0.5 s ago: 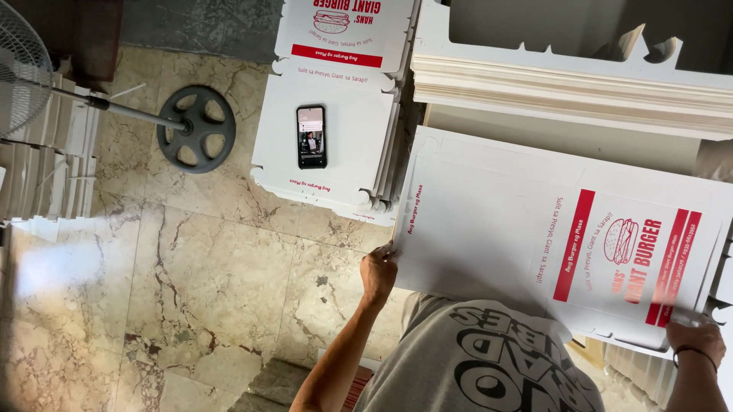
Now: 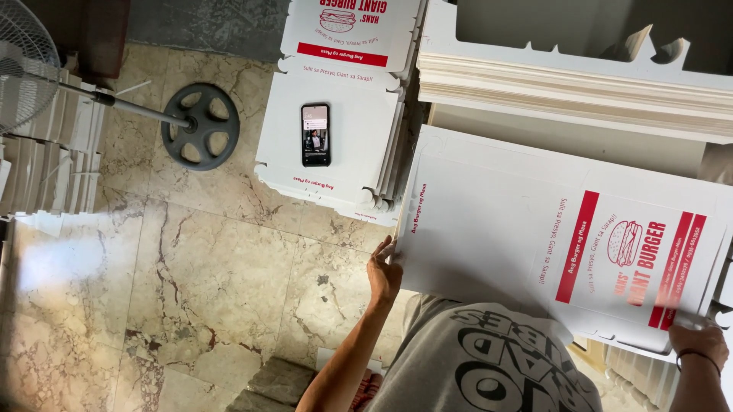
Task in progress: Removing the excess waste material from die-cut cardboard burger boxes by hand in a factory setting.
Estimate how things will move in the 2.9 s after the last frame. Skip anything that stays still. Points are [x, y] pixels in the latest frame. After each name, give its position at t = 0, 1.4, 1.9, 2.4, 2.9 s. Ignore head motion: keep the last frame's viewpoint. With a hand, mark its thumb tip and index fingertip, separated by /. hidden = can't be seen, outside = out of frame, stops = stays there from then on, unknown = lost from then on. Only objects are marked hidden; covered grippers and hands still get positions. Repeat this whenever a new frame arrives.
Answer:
bunch of white die-cut burger box sheets with red print: [562, 238] [531, 226] [541, 256] [532, 252] [524, 249]
left hand: [398, 259]/[398, 241] [420, 265]/[418, 260] unknown
right hand: [673, 328]/[692, 320] [649, 364]/[612, 364] [647, 344]/[617, 348] [676, 356]/[643, 350] [646, 357]/[628, 339]

